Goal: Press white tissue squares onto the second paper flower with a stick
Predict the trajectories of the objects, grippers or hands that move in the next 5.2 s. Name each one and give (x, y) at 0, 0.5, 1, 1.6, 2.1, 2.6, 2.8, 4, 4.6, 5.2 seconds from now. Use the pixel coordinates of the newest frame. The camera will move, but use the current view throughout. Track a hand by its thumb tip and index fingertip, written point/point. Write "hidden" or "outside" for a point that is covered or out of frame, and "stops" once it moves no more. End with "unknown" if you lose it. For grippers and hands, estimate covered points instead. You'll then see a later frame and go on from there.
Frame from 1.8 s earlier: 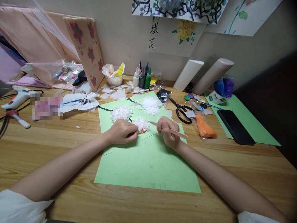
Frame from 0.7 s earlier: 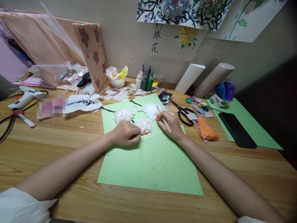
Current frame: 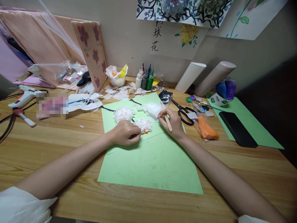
wooden craft stick: (167, 120) (169, 118) (167, 121) (166, 121) (173, 116) (164, 131) (164, 129) (174, 153) (170, 150) (162, 144)
white tissue square: hidden hidden hidden hidden (160, 112) (148, 133) (148, 132) (147, 135) (148, 133) (146, 131)
left hand: (139, 134)/(132, 138) (138, 133)/(132, 138) (138, 133)/(132, 138) (138, 133)/(133, 138) (138, 132)/(132, 137) (142, 133)/(143, 129) (142, 135)/(141, 134) (141, 136)/(141, 136) (140, 137)/(141, 138) (140, 136)/(137, 138)
right hand: (162, 118)/(161, 117) (163, 117)/(162, 116) (160, 119)/(161, 120) (159, 119)/(159, 118) (165, 113)/(168, 113) (152, 132)/(158, 132) (152, 131)/(157, 130) (167, 146)/(164, 153) (162, 144)/(162, 152) (153, 138)/(156, 147)

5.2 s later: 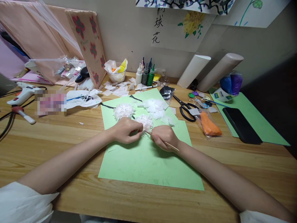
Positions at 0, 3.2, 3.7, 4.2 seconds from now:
wooden craft stick: (163, 141) (166, 132) (165, 133) (163, 130)
right hand: (154, 134)/(156, 144) (150, 126)/(154, 137) (149, 126)/(153, 137) (154, 121)/(156, 134)

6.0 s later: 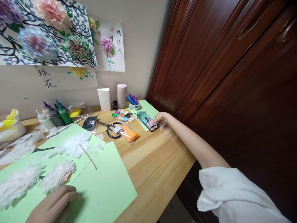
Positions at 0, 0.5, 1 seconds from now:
right hand: (149, 126)/(154, 123) (147, 129)/(152, 122) (150, 132)/(151, 124)

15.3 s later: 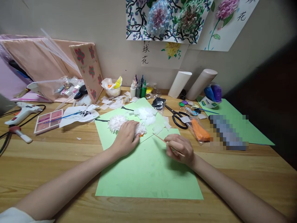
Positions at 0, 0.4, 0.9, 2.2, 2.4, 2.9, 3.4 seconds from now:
wooden craft stick: (167, 144) (157, 147) (158, 143) (173, 132) (157, 130) stops
left hand: (138, 134)/(140, 124) (138, 133)/(140, 124) (139, 133)/(140, 123) (144, 142)/(145, 127) (143, 142)/(145, 127) (163, 158)/(171, 151) (176, 155)/(178, 155)
right hand: (167, 145)/(164, 146) (162, 149)/(153, 146) (162, 145)/(155, 141) (171, 131)/(169, 130) (173, 132)/(164, 125) (253, 153)/(244, 142) (247, 151)/(238, 140)

